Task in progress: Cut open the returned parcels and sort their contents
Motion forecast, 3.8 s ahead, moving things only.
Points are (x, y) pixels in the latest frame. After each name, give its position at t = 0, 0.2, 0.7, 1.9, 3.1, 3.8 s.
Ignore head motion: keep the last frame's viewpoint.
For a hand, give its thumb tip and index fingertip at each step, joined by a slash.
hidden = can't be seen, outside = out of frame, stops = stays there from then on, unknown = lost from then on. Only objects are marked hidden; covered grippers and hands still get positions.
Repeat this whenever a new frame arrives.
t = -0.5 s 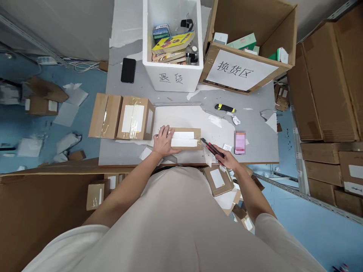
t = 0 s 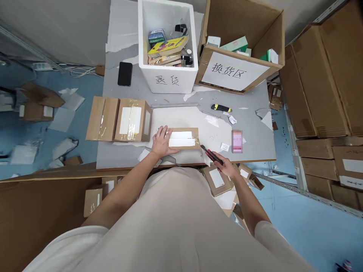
red and black utility knife: (212, 156) (218, 148) (203, 142) stops
left hand: (178, 151)/(172, 129) (178, 150)/(171, 128) (166, 152)/(159, 139) (173, 151)/(175, 146) (164, 152)/(167, 134) (162, 150)/(168, 134)
right hand: (215, 163)/(213, 152) (212, 156)/(215, 151) (198, 150)/(202, 145) (180, 140)/(178, 128) (186, 151)/(182, 145) (193, 153)/(187, 148)

